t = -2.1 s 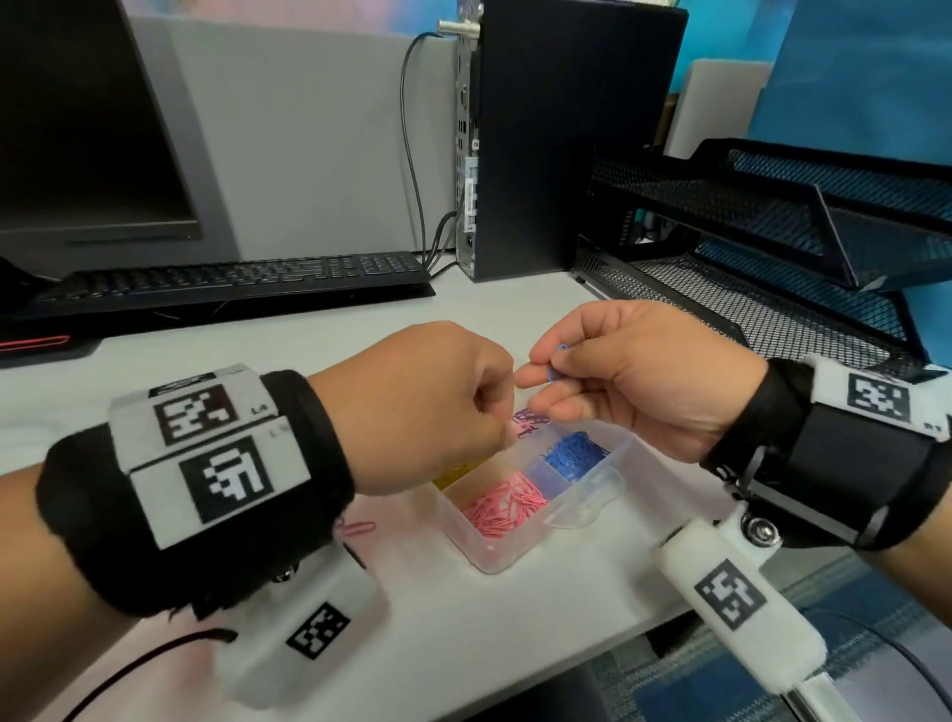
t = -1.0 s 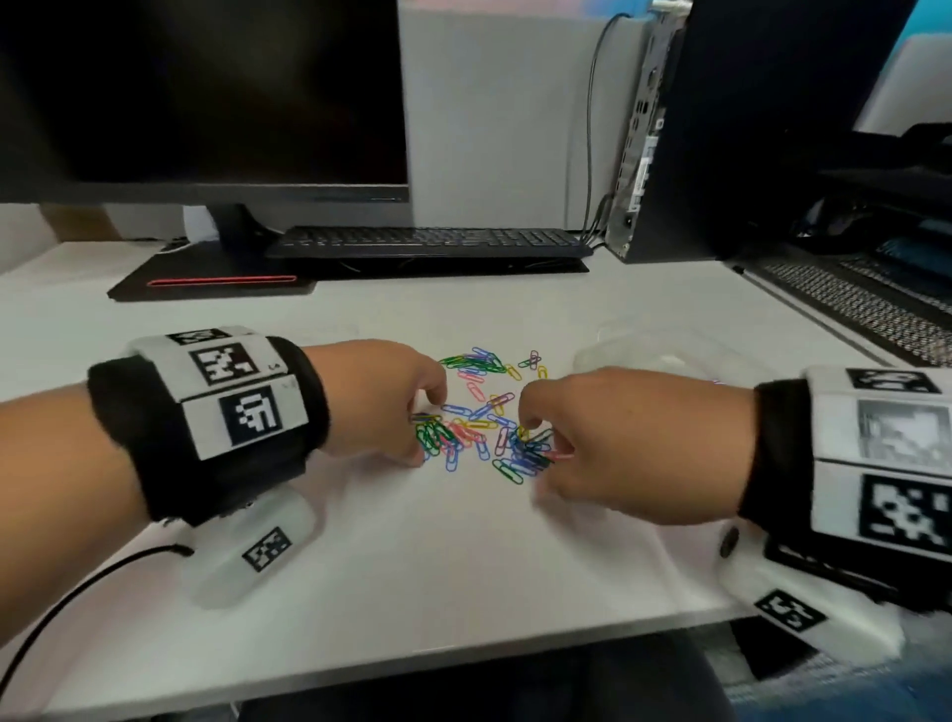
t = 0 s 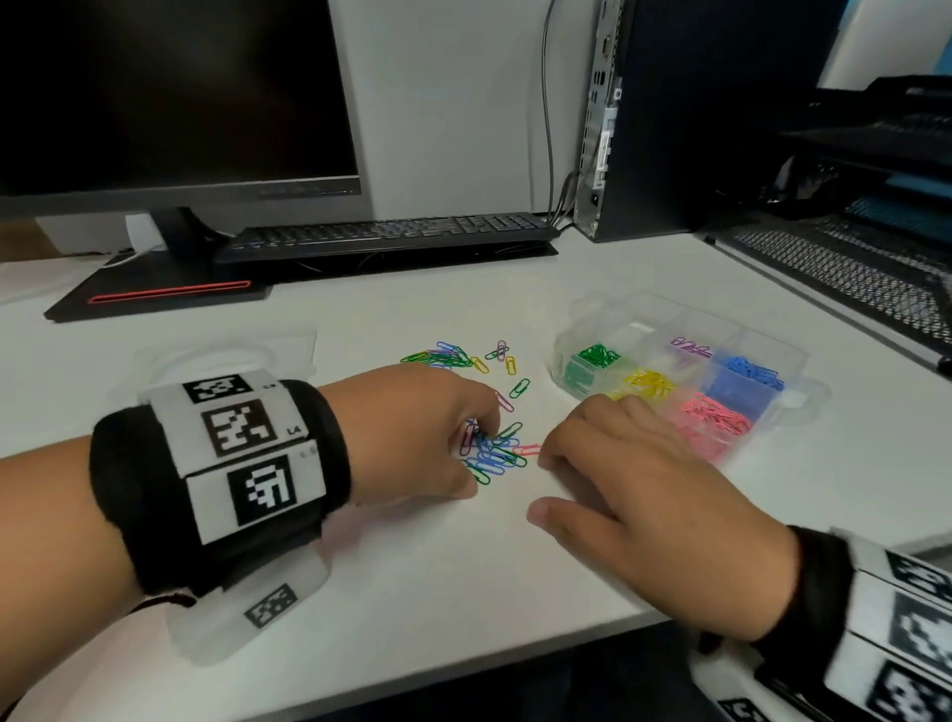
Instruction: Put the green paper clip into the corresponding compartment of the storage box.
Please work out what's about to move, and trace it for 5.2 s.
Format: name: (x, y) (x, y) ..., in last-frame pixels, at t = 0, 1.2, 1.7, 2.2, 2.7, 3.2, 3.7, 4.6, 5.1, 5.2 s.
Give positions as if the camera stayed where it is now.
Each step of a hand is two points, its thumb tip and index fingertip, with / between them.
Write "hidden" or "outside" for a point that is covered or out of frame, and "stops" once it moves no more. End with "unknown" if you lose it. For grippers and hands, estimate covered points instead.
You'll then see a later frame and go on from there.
small bunch of green paper clips: (391, 440) (391, 440) (391, 440) (391, 440) (391, 440) (376, 449) (371, 458) (375, 461) (430, 496) (462, 509)
green paper clip: hidden hidden hidden hidden (474, 481) (474, 481) (469, 482) (505, 502) (506, 521) (518, 529)
left hand: (490, 474)/(506, 420) (464, 347)/(500, 329) (486, 375)/(507, 356) (498, 502)/(527, 432) (386, 424)/(413, 395) (372, 454)/(384, 427) (355, 457)/(358, 448) (354, 462)/(355, 452) (397, 501)/(402, 489) (434, 508)/(442, 493)
right hand: (530, 513)/(549, 487) (535, 495)/(529, 455) (537, 493)/(540, 477) (540, 500)/(540, 482) (541, 495)/(537, 474) (535, 498)/(527, 470) (525, 526)/(488, 484) (559, 565)/(520, 521) (550, 571)/(512, 522) (554, 569)/(512, 517)

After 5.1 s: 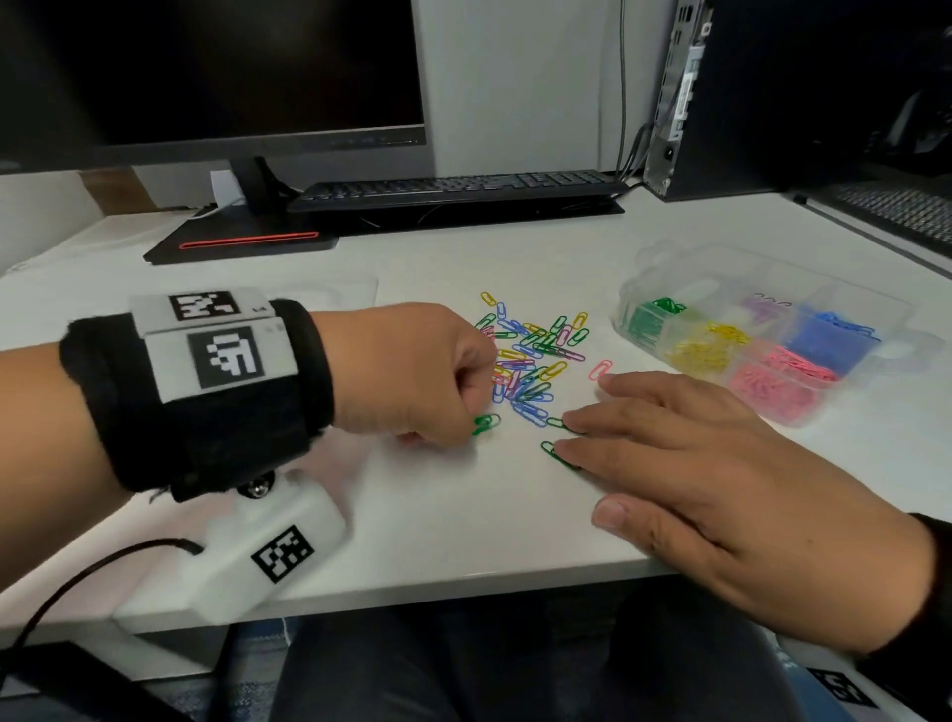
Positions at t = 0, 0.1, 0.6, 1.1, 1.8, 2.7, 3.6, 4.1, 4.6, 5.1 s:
small bunch of green paper clips: (485, 424) (516, 439) (537, 443) (537, 443) (537, 443) hidden hidden hidden hidden hidden
left hand: (452, 427)/(457, 416) (488, 436)/(497, 423) (471, 403)/(537, 406) (497, 408)/(560, 377) (508, 449)/(567, 414) (522, 379)/(580, 339) (498, 399)/(551, 375) (532, 409)/(592, 382) (528, 380)/(579, 367) (527, 375)/(574, 361)
right hand: (604, 501)/(565, 457) (609, 499)/(566, 451) (615, 458)/(583, 427) (582, 467)/(559, 402) (563, 453)/(559, 417) (558, 419)/(556, 380) (562, 417)/(553, 373) (639, 434)/(616, 415) (641, 436)/(611, 405) (642, 435)/(617, 419)

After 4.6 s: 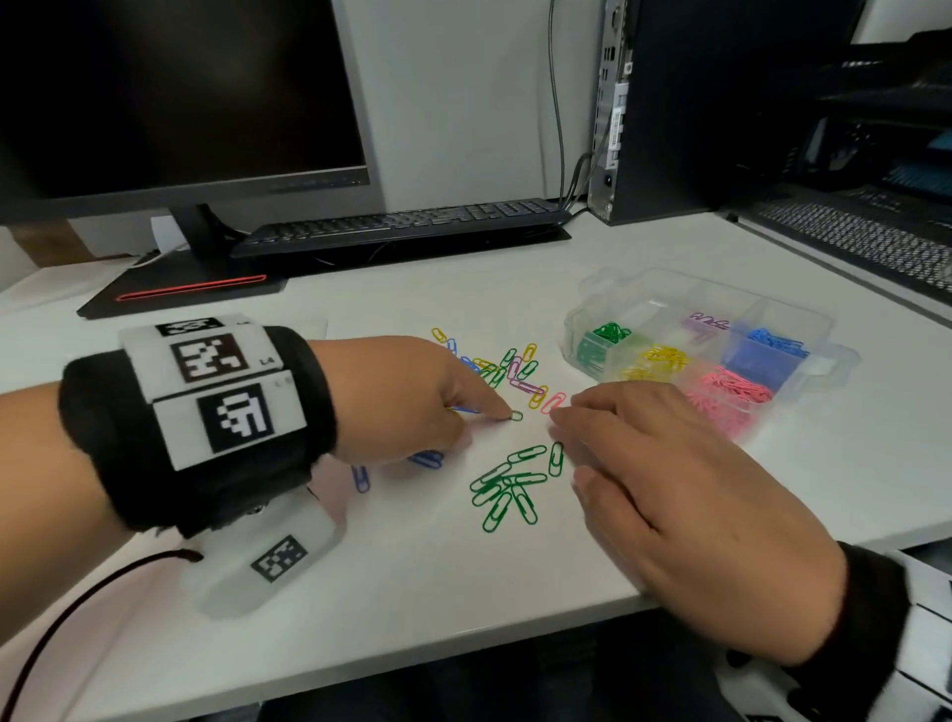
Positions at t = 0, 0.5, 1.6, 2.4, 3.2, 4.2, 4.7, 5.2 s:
left hand: (475, 421)/(526, 403) (475, 416)/(522, 396) (500, 390)/(556, 369) (505, 367)/(545, 350) (518, 363)/(573, 360) (355, 430)/(400, 434) (384, 428)/(393, 420) (382, 429)/(395, 411)
right hand: (586, 473)/(557, 442) (586, 472)/(564, 455) (594, 475)/(564, 453) (598, 474)/(563, 442) (607, 480)/(569, 442) (542, 500)/(532, 438) (537, 497)/(527, 441) (540, 495)/(531, 447)

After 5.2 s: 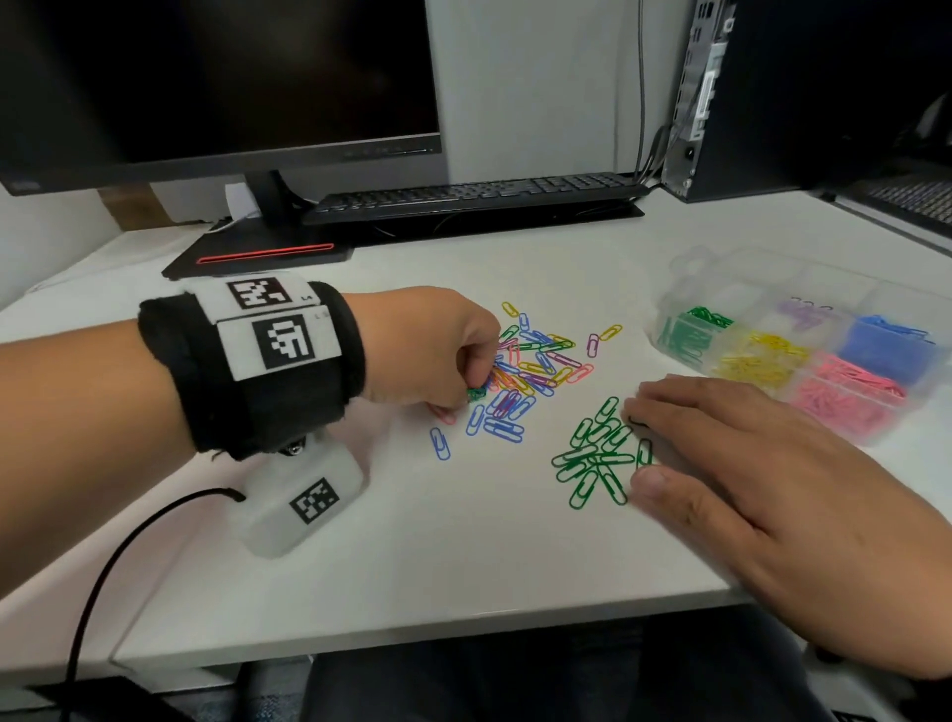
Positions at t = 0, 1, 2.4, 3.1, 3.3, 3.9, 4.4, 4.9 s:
green paper clip: hidden hidden hidden (554, 348) (553, 349) (532, 362) (559, 359) (561, 359)
left hand: (459, 400)/(473, 382) (458, 358)/(460, 354) (517, 330)/(563, 318) (501, 366)/(553, 372) (504, 336)/(555, 334) (515, 344)/(555, 351) (533, 342)/(585, 337) (560, 351)/(614, 352)
right hand: (640, 476)/(618, 427) (659, 472)/(631, 421) (661, 478)/(635, 425) (665, 478)/(637, 425) (664, 481)/(633, 424) (666, 482)/(639, 425) stops

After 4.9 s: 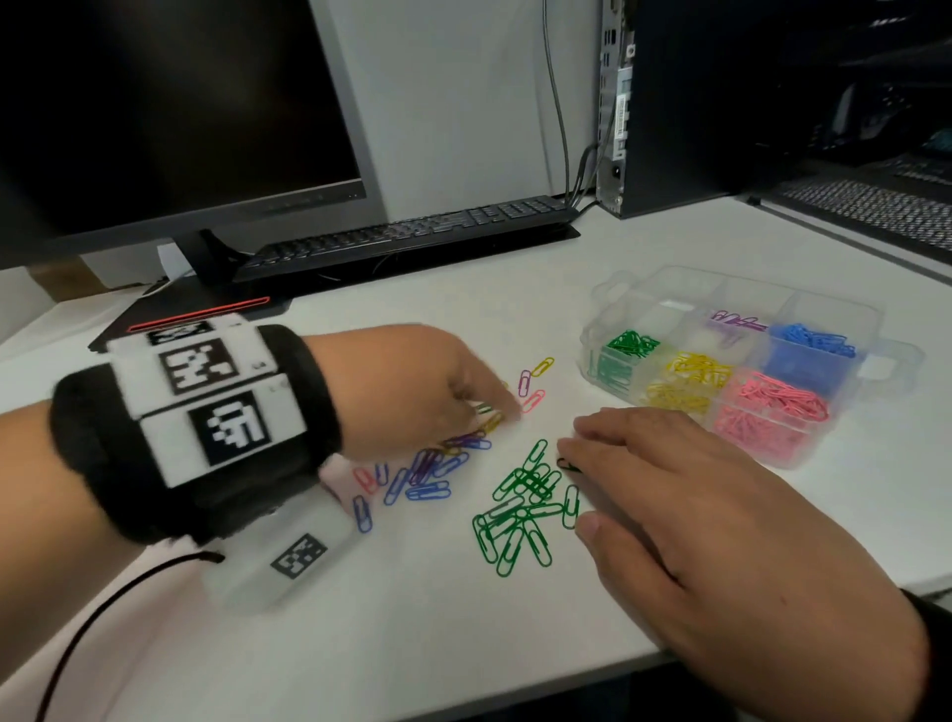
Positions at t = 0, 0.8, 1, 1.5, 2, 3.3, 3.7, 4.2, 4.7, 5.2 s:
bunch of green paper clips: hidden hidden hidden (524, 480) (524, 480) (524, 480) (513, 485) (515, 481) (514, 480) (656, 297)
green paper clip: (485, 406) (490, 403) (501, 429) (505, 451) (505, 451) hidden hidden hidden hidden hidden
left hand: (481, 400)/(539, 393) (469, 401)/(518, 372) (464, 433)/(528, 411) (410, 385)/(454, 362) (422, 394)/(464, 390) (396, 342)/(443, 318) (356, 324)/(388, 307) (307, 303)/(337, 290) (315, 311)/(344, 293) (246, 306)/(348, 282)
right hand: (592, 529)/(571, 472) (594, 526)/(572, 478) (596, 527)/(575, 484) (597, 529)/(575, 481) (594, 529)/(567, 475) (508, 555)/(492, 414) (485, 516)/(469, 479) (514, 489)/(489, 477) (522, 469)/(495, 482) (645, 297)/(628, 281)

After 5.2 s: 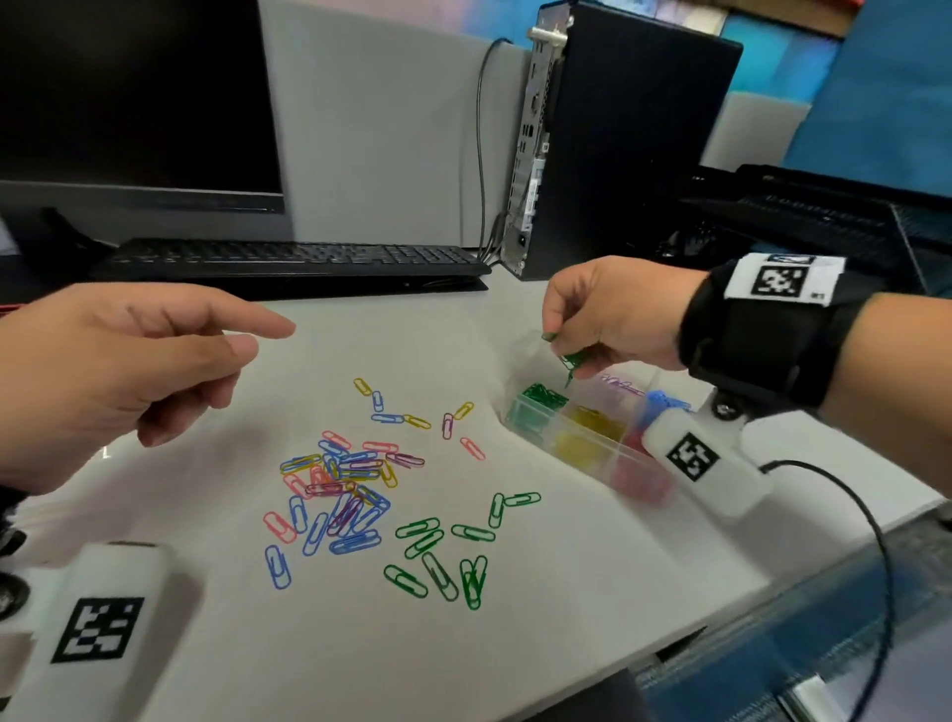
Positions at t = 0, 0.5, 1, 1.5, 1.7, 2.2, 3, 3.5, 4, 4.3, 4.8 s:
bunch of green paper clips: (570, 359) (543, 394) hidden hidden hidden hidden hidden hidden hidden hidden hidden
bunch of green paper clips: (422, 537) (422, 537) (422, 537) (440, 579) (441, 593) (471, 569) (450, 530) hidden hidden hidden (528, 392)
left hand: (223, 332)/(296, 310) (225, 332)/(296, 313) (276, 348)/(308, 337) (276, 342)/(300, 341) (271, 340)/(294, 339) (271, 343)/(297, 341) (270, 344)/(302, 343) (270, 344)/(303, 345) (268, 352)/(300, 351) (269, 350)/(300, 351) (283, 358)/(305, 345)
right hand: (560, 357)/(552, 342) (574, 341)/(556, 341) (451, 565)/(492, 500) (480, 582)/(402, 572) (470, 597)/(342, 573) (463, 579)/(412, 568) (454, 525)/(447, 538) (457, 526)/(432, 511) (466, 530)/(461, 534) (475, 522)/(470, 534) (536, 387)/(518, 386)

